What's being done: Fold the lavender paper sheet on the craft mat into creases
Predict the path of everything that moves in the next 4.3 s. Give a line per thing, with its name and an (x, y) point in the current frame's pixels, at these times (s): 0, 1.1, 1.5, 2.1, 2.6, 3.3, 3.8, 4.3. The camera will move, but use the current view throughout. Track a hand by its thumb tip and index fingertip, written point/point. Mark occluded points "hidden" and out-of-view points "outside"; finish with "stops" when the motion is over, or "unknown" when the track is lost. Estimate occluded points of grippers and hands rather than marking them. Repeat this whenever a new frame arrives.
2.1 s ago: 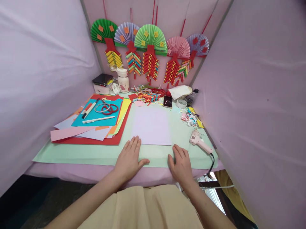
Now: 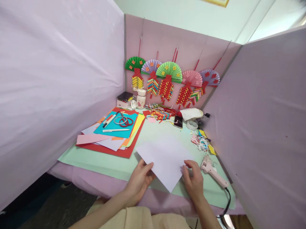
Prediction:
lavender paper sheet: (165, 160) (161, 147) stops
left hand: (154, 162)/(153, 155) (155, 167)/(159, 165) (156, 168)/(158, 167) (154, 165)/(153, 167) (148, 161)/(146, 165) (145, 160)/(141, 162) stops
right hand: (186, 168)/(186, 163) (171, 171)/(167, 167) (164, 170)/(160, 168) (163, 167)/(165, 170) (169, 167)/(170, 172) (173, 167)/(175, 172) (174, 167)/(177, 172) (174, 167)/(179, 172)

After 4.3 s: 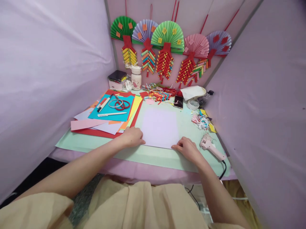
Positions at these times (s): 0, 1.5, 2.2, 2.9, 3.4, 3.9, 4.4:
left hand: (144, 141)/(139, 142) (144, 141)/(138, 139) (148, 145)/(152, 144) (150, 149)/(158, 146) (155, 153)/(157, 150) (151, 155)/(156, 150) (153, 155)/(155, 145)
right hand: (173, 146)/(178, 150) (175, 147)/(180, 151) (175, 148)/(173, 146) (171, 153)/(163, 147) (165, 153)/(161, 147) (164, 155)/(160, 147) (164, 155)/(161, 147)

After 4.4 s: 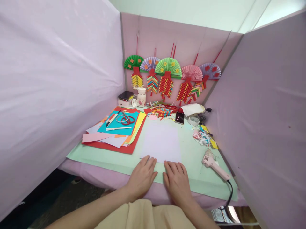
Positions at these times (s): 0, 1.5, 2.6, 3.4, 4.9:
left hand: (155, 170)/(157, 160) (154, 170)/(153, 160) (148, 172)/(148, 160) (147, 174)/(149, 159) unknown
right hand: (166, 171)/(164, 162) (171, 173)/(170, 164) (173, 175)/(174, 165) (178, 176)/(175, 166) unknown

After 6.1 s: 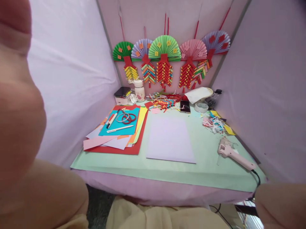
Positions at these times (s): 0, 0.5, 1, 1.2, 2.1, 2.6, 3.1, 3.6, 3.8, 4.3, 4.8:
lavender paper sheet: (170, 137) (170, 137) (170, 137) (169, 136) (168, 138) (169, 137) (169, 137) (169, 136) (168, 137) (177, 127) (170, 141)

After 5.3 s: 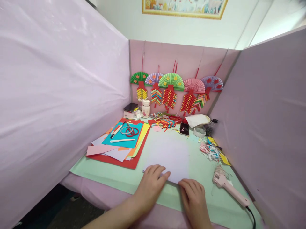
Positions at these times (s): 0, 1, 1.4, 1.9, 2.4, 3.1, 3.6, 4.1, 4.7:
left hand: (163, 182)/(170, 177) (157, 176)/(157, 178) (158, 175)/(155, 177) (156, 173)/(155, 176) (157, 175)/(156, 178) (156, 175)/(152, 178) (155, 173)/(151, 176) (152, 175)/(150, 177) (153, 174)/(149, 175)
right hand: (184, 187)/(179, 185) (171, 180)/(171, 184) (173, 178)/(176, 184) (174, 180)/(177, 185) (176, 180)/(178, 185) (177, 180)/(179, 186) (178, 181)/(183, 187) (179, 181)/(184, 188) (182, 180)/(187, 187)

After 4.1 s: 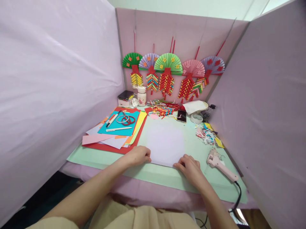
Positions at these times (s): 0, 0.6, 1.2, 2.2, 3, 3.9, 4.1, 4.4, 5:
left hand: (149, 160)/(147, 161) (150, 159)/(146, 160) (151, 159)/(145, 159) (150, 160)/(145, 159) (151, 160)/(144, 158) (154, 169)/(161, 164) (155, 172)/(161, 166) (157, 174)/(164, 164) (158, 173)/(164, 164)
right hand: (175, 163)/(179, 169) (178, 163)/(183, 168) (180, 164)/(186, 169) (180, 164)/(186, 169) (180, 164)/(186, 167) (175, 171)/(166, 164) (172, 171)/(164, 164) (166, 173)/(163, 164) (169, 174)/(165, 165)

